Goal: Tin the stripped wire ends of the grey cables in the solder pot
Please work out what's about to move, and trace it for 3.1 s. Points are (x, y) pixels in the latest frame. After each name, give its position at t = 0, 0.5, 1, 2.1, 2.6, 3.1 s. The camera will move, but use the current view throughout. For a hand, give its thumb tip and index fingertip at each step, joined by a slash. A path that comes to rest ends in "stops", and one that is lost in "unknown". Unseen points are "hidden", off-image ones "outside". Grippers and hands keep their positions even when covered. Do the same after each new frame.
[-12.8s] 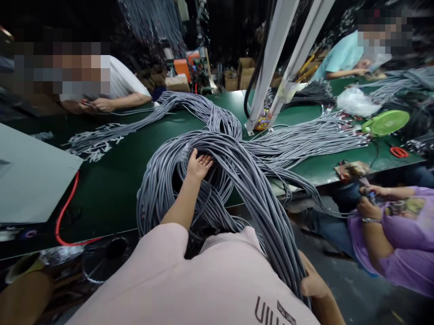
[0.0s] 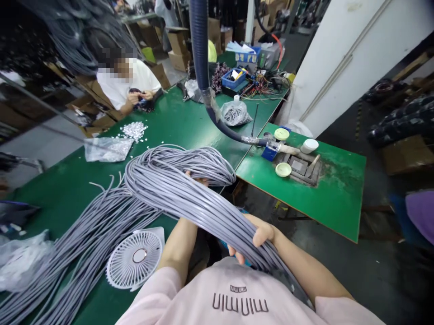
bundle of grey cables: (156, 181) (153, 177) (153, 189) (183, 180) (195, 192) (188, 196)
right hand: (255, 243)/(230, 229) (228, 241)/(210, 227) (230, 235)/(207, 222) (259, 246)/(247, 252) (259, 229)/(256, 231) (260, 206)/(267, 218)

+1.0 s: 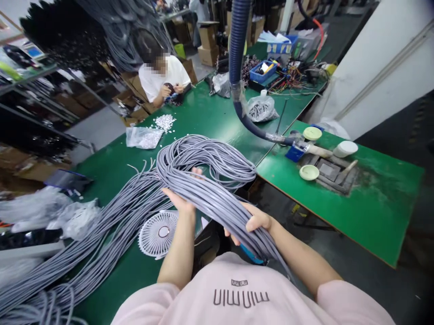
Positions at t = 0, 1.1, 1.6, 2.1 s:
bundle of grey cables: (180, 176) (205, 171) (216, 183) (208, 186)
left hand: (167, 184)/(188, 173) (209, 178)/(216, 178) (212, 180)/(220, 179) (213, 180)/(216, 179)
right hand: (248, 229)/(226, 213) (273, 246)/(260, 249) (276, 229)/(272, 230) (278, 206)/(285, 220)

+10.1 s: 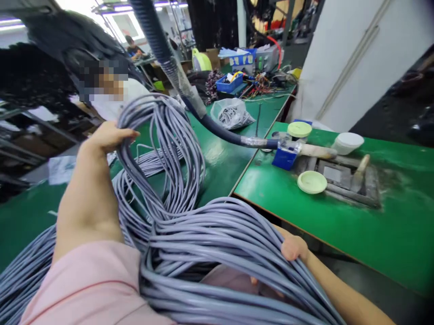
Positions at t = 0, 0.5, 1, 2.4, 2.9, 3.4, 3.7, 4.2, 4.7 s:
bundle of grey cables: (170, 221) (158, 227) (156, 222) (170, 217) (174, 211) (182, 204) (202, 197) (232, 193) (290, 208)
left hand: (138, 137)/(130, 136) (116, 169)/(108, 174) unknown

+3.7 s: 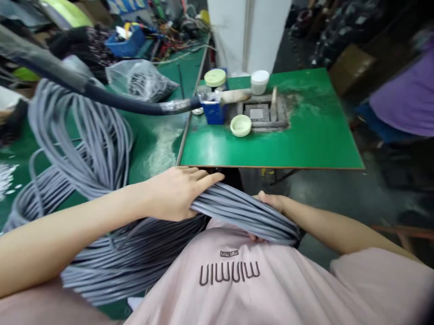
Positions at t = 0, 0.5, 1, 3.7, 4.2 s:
bundle of grey cables: (102, 176) (126, 153) (229, 155) (130, 210) (128, 209)
left hand: (199, 206)/(224, 178) (209, 172)/(223, 148) (215, 162)/(222, 147) (213, 218)/(213, 203) unknown
right hand: (254, 192)/(239, 225) (348, 183)/(306, 188) (293, 157)/(283, 141) (283, 161)/(285, 141) (286, 163)/(286, 141)

